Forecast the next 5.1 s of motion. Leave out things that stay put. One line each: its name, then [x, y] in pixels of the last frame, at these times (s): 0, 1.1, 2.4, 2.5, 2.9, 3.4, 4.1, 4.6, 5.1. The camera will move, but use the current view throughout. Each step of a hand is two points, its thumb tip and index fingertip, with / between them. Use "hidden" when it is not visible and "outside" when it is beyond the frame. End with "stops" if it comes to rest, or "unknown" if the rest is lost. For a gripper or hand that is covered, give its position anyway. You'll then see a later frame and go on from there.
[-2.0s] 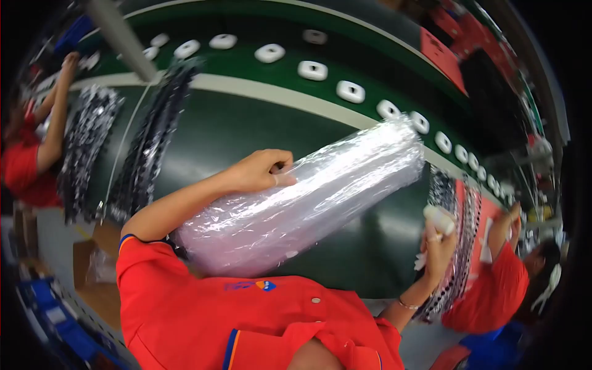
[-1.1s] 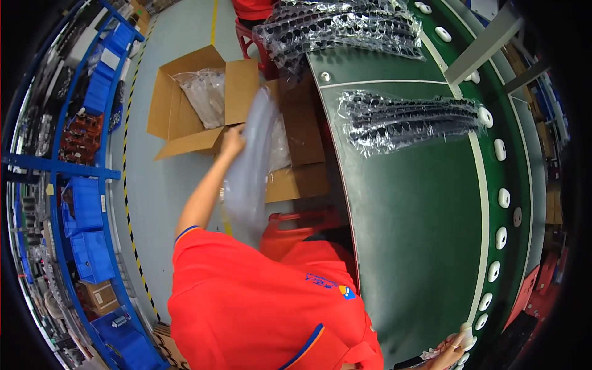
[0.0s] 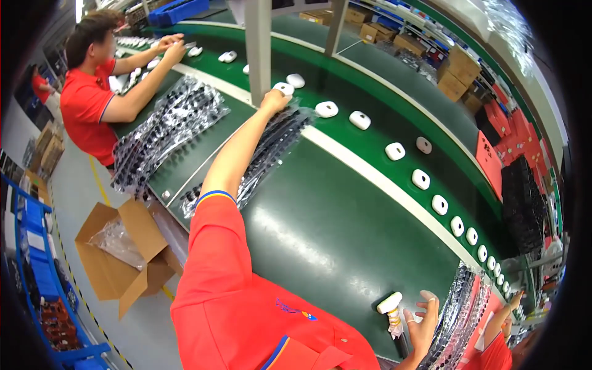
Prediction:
clear strip of black pieces: hidden [361, 180] [411, 243] stops
clear strip of black pieces: hidden hidden hidden hidden hidden hidden hidden [119, 217] [115, 280]
white earbud case: [360, 119] [360, 119] hidden hidden hidden hidden [223, 191] stops
white earbud case: [395, 151] [395, 151] [423, 180] [419, 178] [320, 170] [285, 175] stops
white earbud case: [424, 144] hidden [438, 161] [434, 162] [353, 163] [322, 163] stops
left hand: [292, 99]/[286, 96] [276, 211]/[305, 207] [419, 192]/[427, 171] [415, 189]/[420, 170] [318, 188]/[324, 155] unknown
right hand: [406, 316]/[423, 295] [462, 154]/[455, 147] [433, 160]/[437, 154] [428, 162]/[434, 155] [353, 177]/[353, 148] [257, 119]/[274, 104] [263, 146]/[266, 133] [262, 145]/[267, 132] [217, 192]/[211, 165]

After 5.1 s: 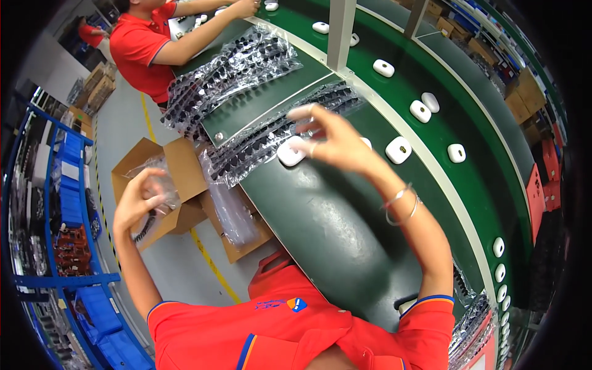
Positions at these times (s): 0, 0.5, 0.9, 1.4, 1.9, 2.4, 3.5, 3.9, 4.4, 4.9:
clear strip of black pieces: [148, 220] [302, 228] [376, 265] [405, 258] [400, 254] [396, 242] [396, 234] stops
clear strip of black pieces: hidden hidden hidden hidden hidden hidden hidden hidden [277, 81] [208, 244]
left hand: [162, 201]/[164, 174] [384, 236]/[393, 158] [392, 291]/[415, 284] [396, 214]/[399, 211] [392, 210]/[395, 204] [376, 195]/[380, 179] [340, 80]/[332, 75] [336, 76]/[334, 75] [269, 62]/[267, 61] [213, 284]/[211, 283]
right hand: [293, 148]/[291, 118] [397, 209]/[402, 201] [486, 282]/[496, 266] [469, 315]/[475, 310] [462, 308]/[469, 304] [467, 309]/[474, 308] [399, 159]/[402, 144] [341, 118]/[350, 95] [344, 111]/[354, 97] [353, 110]/[364, 92]

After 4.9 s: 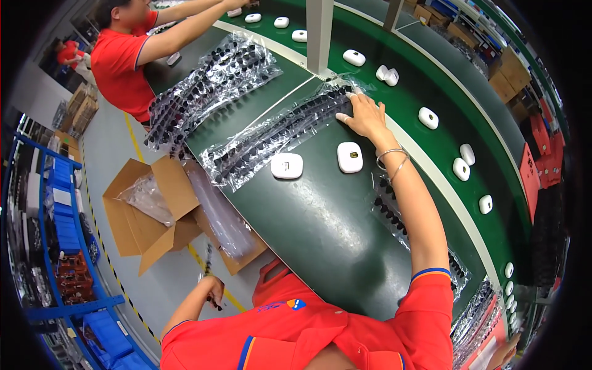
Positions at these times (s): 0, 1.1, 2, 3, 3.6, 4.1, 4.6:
clear strip of black pieces: [209, 264] [410, 266] [409, 258] stops
white earbud case: [486, 203] [486, 203] [486, 203] [486, 203] [486, 203] [506, 240] [488, 218]
left hand: [220, 301]/[218, 301] [363, 230]/[369, 223] [373, 241]/[400, 214] [376, 212]/[380, 202] [390, 242]/[408, 219] [475, 189]/[480, 165] [477, 191]/[488, 185]
right hand: [339, 115]/[349, 95] [455, 305]/[458, 302] [442, 279]/[463, 262] [445, 281]/[461, 264] [447, 280]/[463, 262] [491, 226]/[503, 224] [474, 219]/[487, 209]

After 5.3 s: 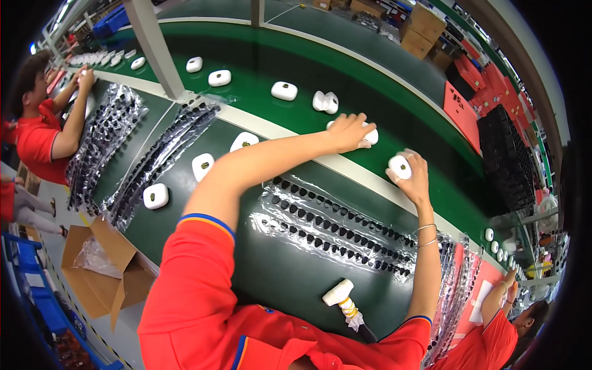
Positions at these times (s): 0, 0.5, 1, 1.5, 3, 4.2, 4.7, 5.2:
white-headed mallet: [343, 299] [343, 299] [343, 299] [343, 299] [295, 184] [362, 185] [343, 175] [330, 185]
white earbud case: [400, 167] [244, 150] [232, 176] stops
white earbud case: [364, 141] [305, 143] [251, 148] [209, 153] stops
white earbud case: [371, 134] [215, 123] [203, 129] stops
white earbud case: [333, 127] [257, 135] [187, 149] stops
white earbud case: [284, 91] [284, 91] [299, 97] [233, 111] [225, 114] stops
white earbud case: [325, 102] [325, 102] [334, 105] [263, 139] stops
white earbud case: [219, 78] [219, 78] [219, 78] [219, 78] [219, 78] [328, 176] [319, 160] [329, 119]
small black piece: hidden hidden hidden hidden hidden [334, 185] [332, 141] [331, 118]
left hand: [366, 147]/[370, 127] [215, 137]/[217, 109] [304, 109]/[309, 82] [235, 122]/[237, 101] [270, 235]/[271, 210] [333, 202]/[345, 166] [331, 190]/[342, 160] [327, 130]/[321, 105]
right hand: [390, 172]/[400, 156] [246, 166]/[248, 131] [329, 113]/[342, 98] [281, 140]/[295, 117] [287, 197]/[295, 193] [341, 188]/[352, 172] [327, 184]/[348, 166] [314, 193]/[326, 183]

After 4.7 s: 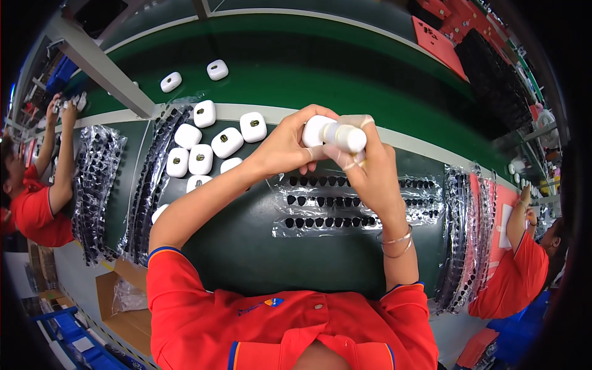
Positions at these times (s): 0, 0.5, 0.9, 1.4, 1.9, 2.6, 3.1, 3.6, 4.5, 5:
white-headed mallet: [344, 139] [333, 150] [300, 162] [341, 144] [368, 130] [349, 142] [314, 158] [312, 162] [314, 157] [364, 131]
white earbud case: [317, 132] [310, 85] [326, 88] stops
white earbud case: [217, 69] [217, 69] [217, 69] [237, 68] [343, 138] [319, 132] [280, 80] [328, 85] stops
white earbud case: [170, 81] [170, 81] [170, 81] [170, 81] [170, 81] [170, 81] [170, 81] [170, 81] [170, 81] [272, 76]
small black piece: [321, 106] [311, 83] [329, 86] stops
small black piece: hidden hidden hidden [310, 161] [346, 138] [299, 93] [282, 78] [329, 83] stops
left hand: [335, 156]/[337, 122] [310, 96]/[297, 74] [275, 179]/[287, 123] [257, 74]/[237, 53] [335, 160]/[335, 128] [331, 154]/[332, 123] [289, 84]/[277, 64] [276, 174]/[294, 117] [274, 184]/[275, 174] [277, 92]/[266, 70]
right hand: [330, 153]/[346, 128] [318, 163]/[326, 149] [294, 179]/[304, 167] [327, 157]/[328, 149] [348, 138]/[354, 124] [335, 148]/[346, 125] [303, 171]/[313, 160] [308, 178]/[316, 172] [310, 171]/[314, 165] [343, 142]/[347, 134]

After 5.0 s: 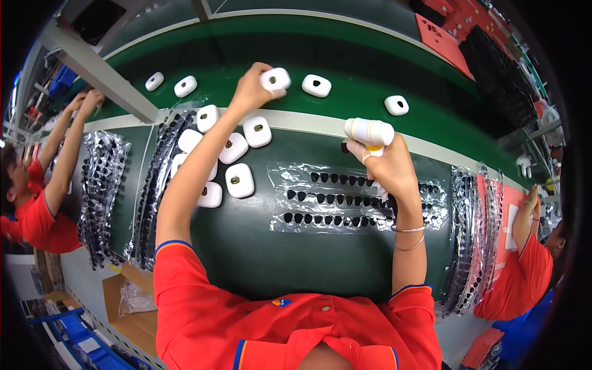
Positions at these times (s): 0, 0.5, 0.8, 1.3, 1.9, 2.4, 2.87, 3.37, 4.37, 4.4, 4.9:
white-headed mallet: [369, 134] [374, 135] [373, 130] [346, 138] [318, 159] [350, 135] [357, 137] [351, 143] [323, 156] [321, 157] [344, 146]
white earbud case: [257, 131] [257, 131] [257, 131] [257, 131] [257, 131] [266, 124] [327, 156] [322, 150] [297, 92] stops
white earbud case: [275, 80] [350, 149] [339, 147] [291, 89] [284, 85] stops
small black piece: [345, 147] [355, 153] [340, 148] [295, 89] [285, 83] stops
small black piece: hidden hidden hidden hidden hidden [334, 156] [333, 151] [331, 155] [297, 90] stops
left hand: [280, 94]/[268, 72] [345, 162]/[345, 120] [340, 153]/[340, 121] [305, 95]/[296, 75] [282, 176]/[299, 115] [275, 135]/[265, 110] [327, 176]/[340, 137] [335, 168]/[330, 130] [299, 130]/[299, 86] [295, 143]/[301, 95] [285, 107]/[273, 69]
right hand: [348, 146]/[353, 138] [347, 143]/[356, 124] [352, 137]/[376, 110] [327, 150]/[337, 134] [314, 176]/[323, 173] [336, 151]/[338, 144] [341, 148]/[347, 128] [336, 154]/[344, 133] [313, 175]/[330, 166] [313, 175]/[329, 166] [334, 162]/[337, 156]

